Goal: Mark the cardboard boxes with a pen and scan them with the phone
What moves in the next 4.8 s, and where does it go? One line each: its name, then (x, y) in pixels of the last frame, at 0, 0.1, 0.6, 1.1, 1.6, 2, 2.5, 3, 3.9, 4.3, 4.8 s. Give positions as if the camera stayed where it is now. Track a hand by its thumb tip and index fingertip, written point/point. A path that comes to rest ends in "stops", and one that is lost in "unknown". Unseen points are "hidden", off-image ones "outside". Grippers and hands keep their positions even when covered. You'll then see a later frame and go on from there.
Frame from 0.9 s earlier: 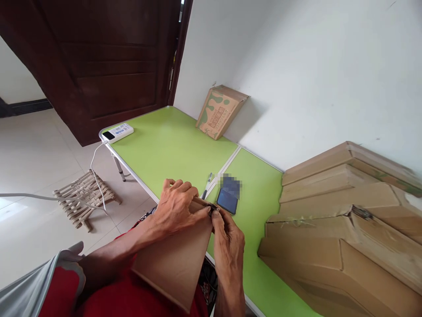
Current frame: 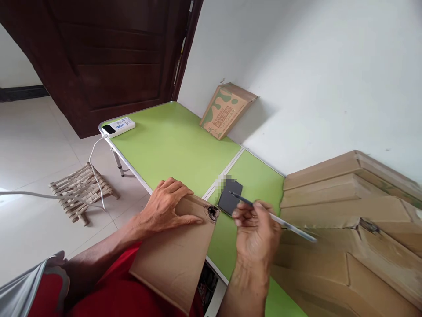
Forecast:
plain cardboard box with torn corner: (175, 254) (173, 253) (174, 254) (173, 254) (174, 254) (175, 253) (174, 251) (174, 253) (166, 256) (166, 255) (174, 253)
black and clear pen: (272, 217) (288, 230) (269, 260) (260, 252) (290, 260) (257, 203) stops
black smartphone: (229, 197) (229, 197) (229, 197) (229, 197) (229, 197) (229, 197) (230, 193) (234, 212) hidden hidden (235, 206)
right hand: (247, 198)/(246, 204) (269, 212)/(265, 217) (226, 219)/(225, 217) (221, 219)/(220, 217) (243, 224)/(238, 229) (246, 208)/(244, 211) (221, 199)/(237, 206) (228, 215)/(229, 221) unknown

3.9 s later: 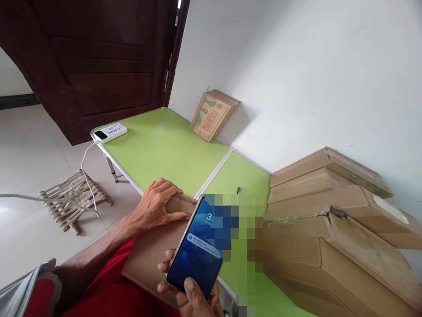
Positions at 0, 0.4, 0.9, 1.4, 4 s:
plain cardboard box with torn corner: (157, 253) (157, 252) (165, 250) (166, 249) (312, 284)
black smartphone: hidden hidden (223, 202) (210, 192) (211, 194)
left hand: (192, 216)/(182, 196) (193, 218)/(182, 197) (189, 213)/(182, 196) (187, 212)/(182, 197) (215, 182)/(215, 183)

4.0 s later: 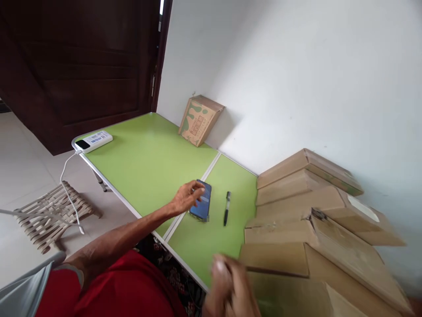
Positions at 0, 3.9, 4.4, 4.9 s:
green-printed coconut cardboard box: (200, 121) hidden (155, 250) (129, 271)

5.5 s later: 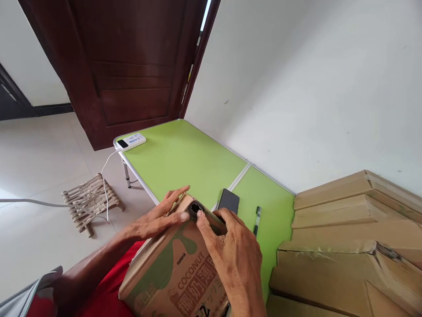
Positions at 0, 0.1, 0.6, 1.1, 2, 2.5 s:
green-printed coconut cardboard box: (177, 267) (177, 269) (178, 273) (193, 269) (184, 273) (180, 273)
black and clear pen: (256, 221) (256, 221) (256, 221) (256, 221) (242, 250) (228, 247)
left hand: (188, 216)/(191, 189) (196, 208)/(200, 192) (194, 208)/(199, 205) (195, 224)/(202, 202) (198, 237)/(202, 206) (197, 236)/(201, 206)
right hand: (201, 210)/(208, 220) (205, 210)/(211, 221) (201, 212)/(208, 221) (272, 218)/(264, 224) (217, 231)/(218, 223) (202, 229)/(201, 220)

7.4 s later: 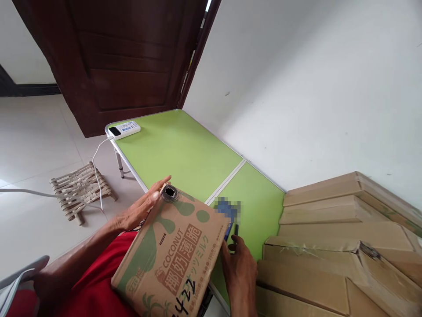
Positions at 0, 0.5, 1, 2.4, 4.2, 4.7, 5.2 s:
plain cardboard box with torn corner: (297, 306) (297, 306) hidden hidden (247, 309) (199, 232) (205, 195)
green-printed coconut cardboard box: (173, 255) (171, 252) (210, 156) (234, 118) (231, 120) stops
left hand: (157, 192)/(168, 178) (143, 236)/(155, 209) (191, 173)/(187, 153) (215, 134)/(207, 128) outside/(273, 241) (166, 181)/(199, 167) (183, 180)/(178, 176)

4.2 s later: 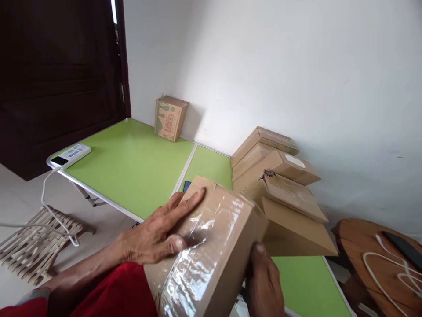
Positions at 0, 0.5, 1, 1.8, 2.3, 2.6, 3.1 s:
plain cardboard box with torn corner: (204, 251) (164, 217) (168, 186) (151, 193) (158, 198) stops
left hand: (188, 258)/(199, 193) (110, 185)/(146, 164) (138, 181)/(137, 179) (139, 173)/(121, 154) (161, 174)/(147, 160) (166, 174)/(147, 160) (165, 174)/(151, 161)

